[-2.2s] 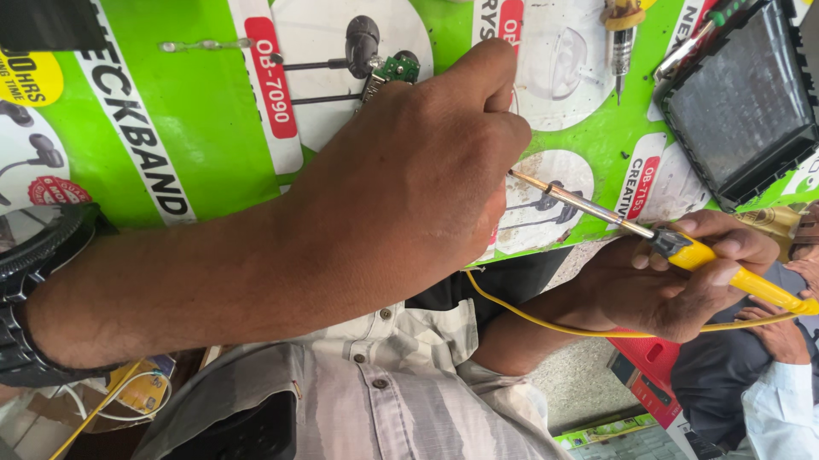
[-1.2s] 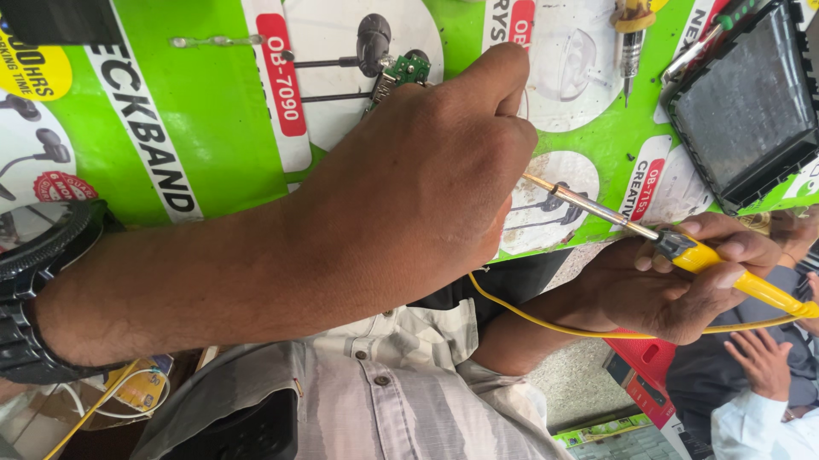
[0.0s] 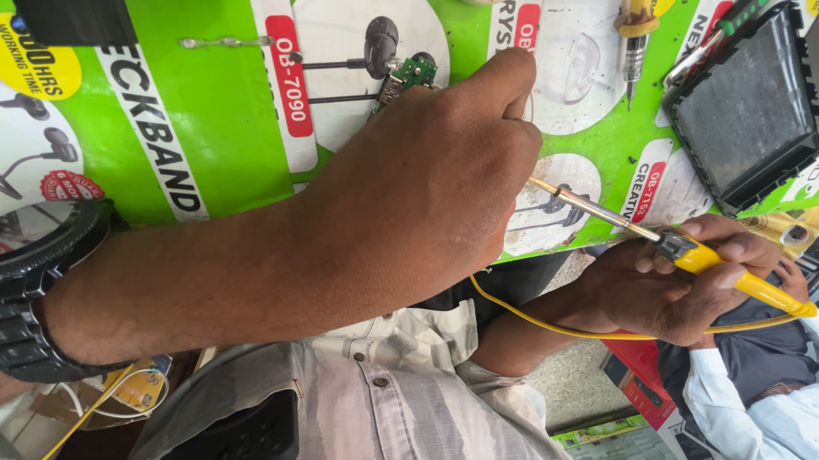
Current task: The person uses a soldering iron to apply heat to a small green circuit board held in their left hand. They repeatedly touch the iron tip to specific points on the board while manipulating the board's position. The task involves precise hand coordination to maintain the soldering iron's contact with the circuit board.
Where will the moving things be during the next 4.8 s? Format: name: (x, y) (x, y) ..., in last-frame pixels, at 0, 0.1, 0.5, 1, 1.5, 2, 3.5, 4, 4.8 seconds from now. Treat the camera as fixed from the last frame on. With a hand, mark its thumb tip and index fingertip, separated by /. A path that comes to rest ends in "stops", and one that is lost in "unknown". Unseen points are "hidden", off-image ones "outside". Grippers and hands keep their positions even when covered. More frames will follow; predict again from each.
left hand: (484, 193)/(481, 178) (484, 193)/(481, 178) (484, 193)/(481, 178) (484, 195)/(480, 179) (484, 196)/(479, 178) (489, 199)/(480, 181) (495, 193)/(490, 161) (497, 186)/(494, 150) (500, 188)/(492, 152)
right hand: (740, 282)/(750, 256) (742, 282)/(741, 251) (749, 285)/(732, 249) (743, 287)/(745, 254) (744, 289)/(740, 250) (743, 287)/(741, 249) (753, 275)/(741, 251) (742, 282)/(732, 256) (739, 280)/(728, 248)

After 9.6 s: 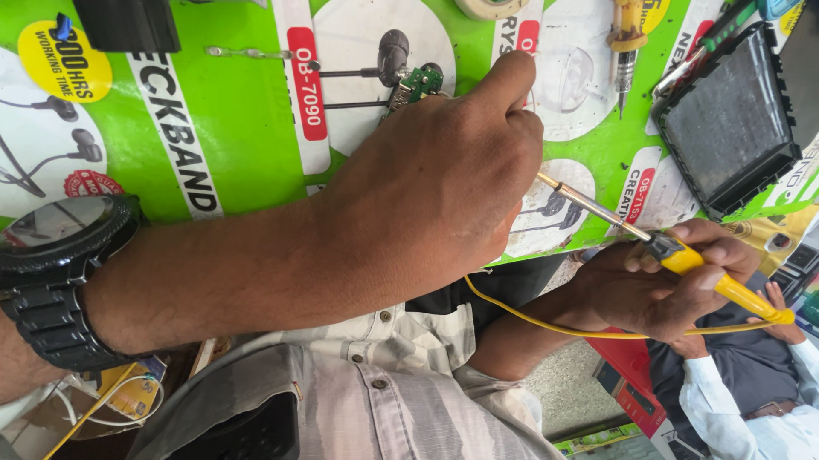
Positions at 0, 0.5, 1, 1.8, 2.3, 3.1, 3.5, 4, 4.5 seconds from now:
yellow soldering iron: (669, 252) (665, 255) (702, 251) (684, 258) (813, 272) (652, 232) (651, 213) (707, 216) (750, 209)
small green circuit board with wires: (420, 84) (420, 85) (424, 89) (430, 84) (554, 106) (516, 130) (526, 120) (536, 112) (476, 54)
left hand: (492, 201)/(486, 166) (491, 197)/(488, 165) (500, 191)/(496, 167) (506, 203)/(506, 160) (605, 202)/(619, 191) (587, 221)/(615, 198) (594, 229)/(605, 224) (611, 243)/(613, 231) (535, 183)/(569, 177)
right hand: (715, 276)/(719, 250) (711, 278)/(722, 254) (749, 288)/(748, 259) (732, 291)/(735, 251) (768, 323)/(780, 300) (553, 232)/(605, 273) (584, 215)/(613, 272) (646, 256)/(649, 267) (669, 276)/(738, 245)

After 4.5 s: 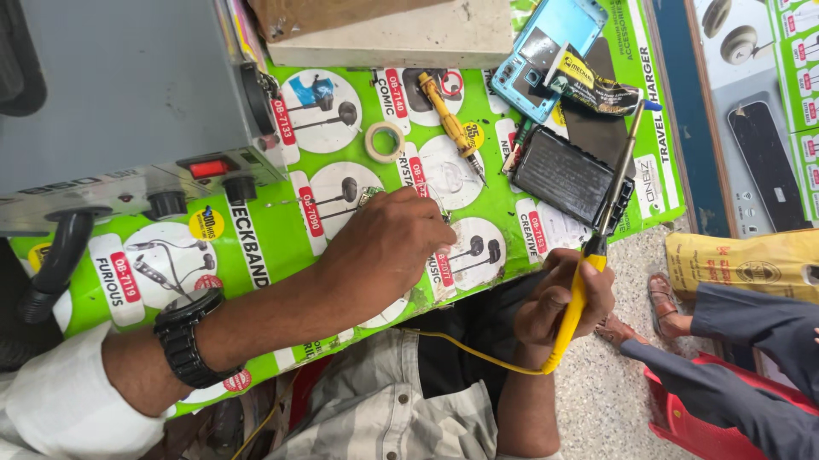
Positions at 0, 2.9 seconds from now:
yellow soldering iron: (596, 245) (117, 78)
small green circuit board with wires: (370, 198) (356, 186)
left hand: (427, 251)/(445, 244) (385, 257)/(407, 220)

